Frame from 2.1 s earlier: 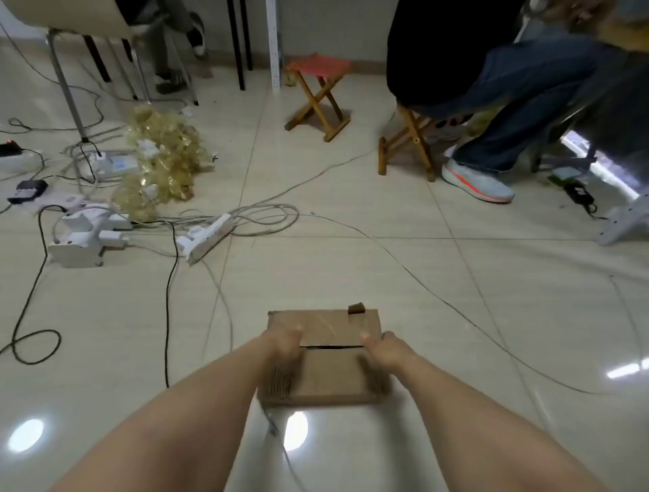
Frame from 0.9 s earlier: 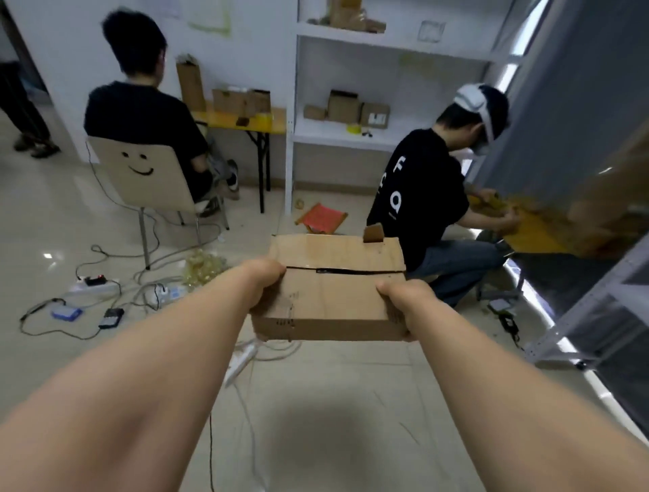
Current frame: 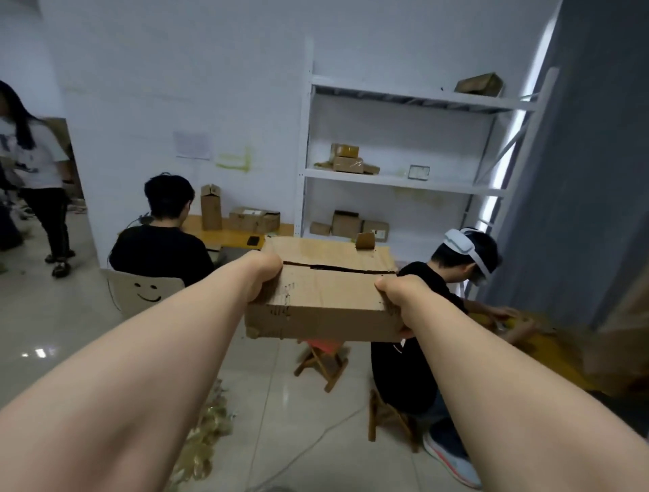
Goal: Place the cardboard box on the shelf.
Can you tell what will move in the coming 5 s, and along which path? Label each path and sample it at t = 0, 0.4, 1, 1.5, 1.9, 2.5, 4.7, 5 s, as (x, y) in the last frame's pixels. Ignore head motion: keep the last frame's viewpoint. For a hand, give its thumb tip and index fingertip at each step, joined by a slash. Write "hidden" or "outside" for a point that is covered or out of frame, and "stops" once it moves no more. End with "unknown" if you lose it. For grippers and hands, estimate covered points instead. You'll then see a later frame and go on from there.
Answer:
flat brown cardboard box: (324, 288) (349, 222) (340, 194) (341, 193) (349, 194) (356, 177) (351, 217) (347, 224)
left hand: (279, 259)/(271, 267) (317, 205)/(306, 214) (317, 182)/(314, 188) (324, 184)/(323, 189) (333, 185)/(332, 189) (341, 175)/(339, 175) (341, 212)/(343, 213) (339, 219)/(340, 222)
right hand: (380, 283)/(386, 295) (383, 216)/(387, 223) (362, 191)/(367, 200) (363, 189)/(363, 195) (367, 189)/(368, 195) (375, 175)/(376, 180) (367, 214)/(365, 219) (362, 220)/(366, 225)

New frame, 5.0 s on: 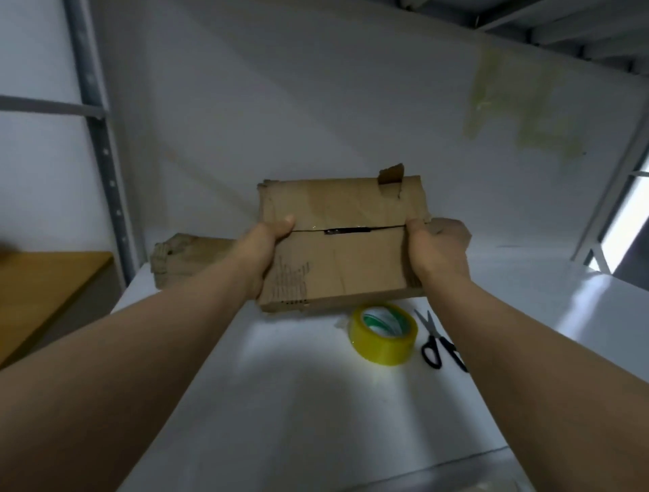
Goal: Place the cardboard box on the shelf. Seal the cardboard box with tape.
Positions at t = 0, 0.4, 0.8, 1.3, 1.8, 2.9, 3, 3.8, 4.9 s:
flat brown cardboard box: (343, 243) (295, 252) (284, 277) (338, 241) (350, 259) (237, 299) (236, 312) (300, 331) (292, 334)
left hand: (296, 219)/(304, 235) (225, 231)/(235, 241) (161, 222)/(168, 221) (249, 185)/(269, 208) (184, 139)/(245, 232) (144, 251)/(145, 211) (152, 270)/(158, 231) (219, 298)/(213, 295) (237, 313)/(241, 270)
right hand: (420, 218)/(427, 236) (387, 238)/(382, 241) (358, 243)/(376, 197) (405, 176)/(411, 197) (423, 168)/(407, 188) (321, 278)/(318, 273) (320, 296)/(315, 286) (231, 321)/(244, 337) (333, 264)/(328, 267)

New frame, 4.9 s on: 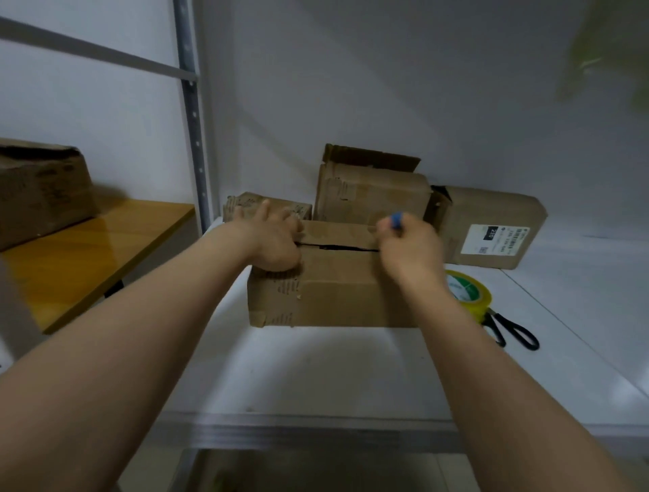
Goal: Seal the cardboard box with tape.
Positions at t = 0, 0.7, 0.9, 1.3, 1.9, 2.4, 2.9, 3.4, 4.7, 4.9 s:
flat brown cardboard box: (340, 276) (353, 275) (373, 274) (374, 270) (390, 264) stops
yellow tape roll: (467, 296) (474, 233) (407, 195) (363, 204) (368, 204) (367, 208) (382, 196) (375, 222) (395, 305) (366, 323)
left hand: (293, 256)/(299, 221) (301, 258)/(320, 237) (318, 256)/(338, 239) (334, 251)/(349, 231) (346, 190)/(364, 177) (345, 183)/(346, 186) (335, 144)/(334, 151) (319, 176)/(319, 186) (354, 215)/(354, 219) (345, 223)/(344, 225)
right hand: (386, 218)/(381, 222) (467, 237)/(472, 240) (393, 207)/(398, 189) (357, 217)/(360, 203) (377, 222)/(367, 219) (367, 227)/(367, 210) (381, 230)/(396, 196) (373, 217)/(380, 206) (379, 250)/(361, 270) (350, 266)/(337, 292)

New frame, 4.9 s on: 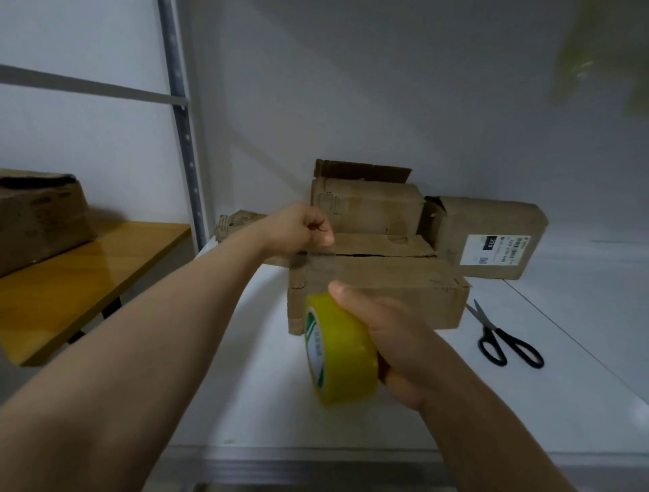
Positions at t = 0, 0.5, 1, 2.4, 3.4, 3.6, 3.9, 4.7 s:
black-handled scissors: (499, 336) (499, 336) (499, 336) (499, 336) (499, 336) (481, 344) (496, 367) (321, 253)
left hand: (331, 240)/(330, 242) (331, 244)/(329, 248) (332, 256)/(327, 243) (315, 252)/(325, 248) (338, 292)/(328, 269) (326, 289)/(322, 266) (328, 289)/(341, 263) (329, 287)/(304, 257)
right hand: (328, 288)/(318, 313) (320, 295)/(310, 317) (323, 299)/(314, 320) (344, 270)/(327, 262) (481, 326)/(498, 313) (485, 345)/(492, 324) (491, 364)/(496, 355) (320, 281)/(324, 237)

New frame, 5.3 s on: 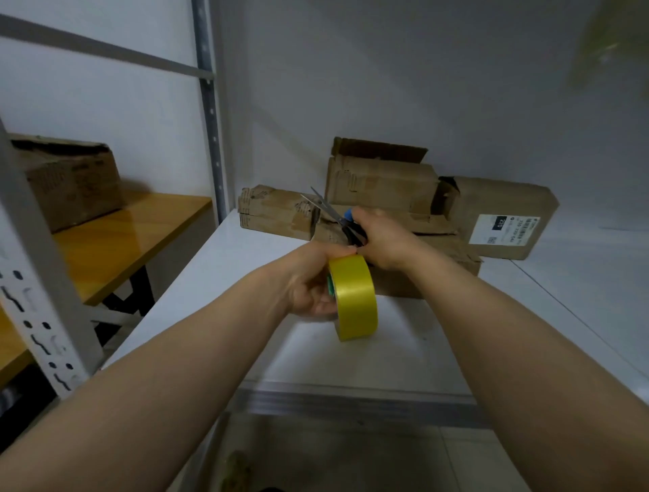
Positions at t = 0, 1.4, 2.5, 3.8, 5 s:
yellow tape roll: (352, 296) (362, 317) (360, 319) (329, 321) (340, 322)
black-handled scissors: (341, 220) (424, 285) (400, 282) (433, 295) (398, 289)
left hand: (363, 256)/(364, 272) (343, 297)/(335, 290) (342, 295)/(334, 292) (347, 292)/(355, 297) (350, 293)/(353, 295)
right hand: (344, 251)/(343, 219) (429, 299)/(415, 299) (403, 297)/(388, 287) (430, 313)/(406, 305) (393, 309)/(381, 294)

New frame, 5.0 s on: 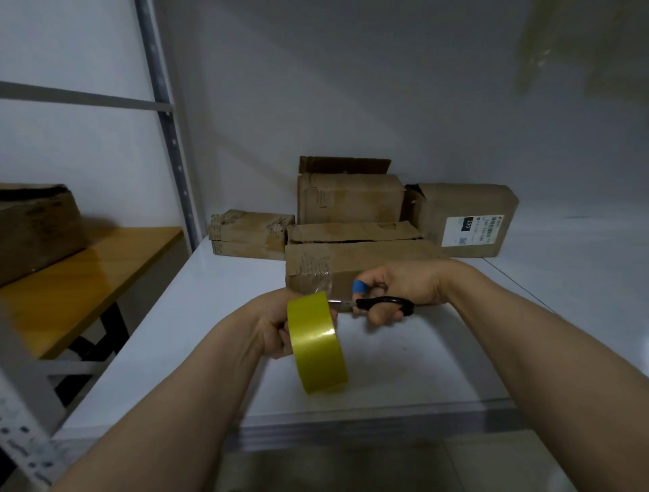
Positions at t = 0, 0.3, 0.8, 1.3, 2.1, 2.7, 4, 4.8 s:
flat brown cardboard box: (365, 260) (365, 260) (365, 260) (365, 260) (365, 260) (362, 263) (355, 265) (292, 249)
yellow tape roll: (317, 343) (325, 341) (298, 353) (276, 350) (303, 361) (274, 360) (279, 360) (368, 287)
black-handled scissors: (367, 304) (366, 305) (361, 308) (364, 328) (333, 355) stops
left hand: (325, 312)/(330, 313) (320, 313)/(316, 308) (327, 312)/(327, 317) (303, 289)/(304, 298) (343, 313)/(353, 333) (313, 295)/(319, 313) (316, 294)/(319, 309) (367, 234)/(376, 204)
right hand: (369, 323)/(357, 309) (363, 322)/(355, 308) (364, 330)/(354, 314) (383, 370)/(350, 316) (371, 348)/(365, 343) (314, 297)/(322, 261) (388, 244)/(404, 245) (354, 243)/(348, 225)

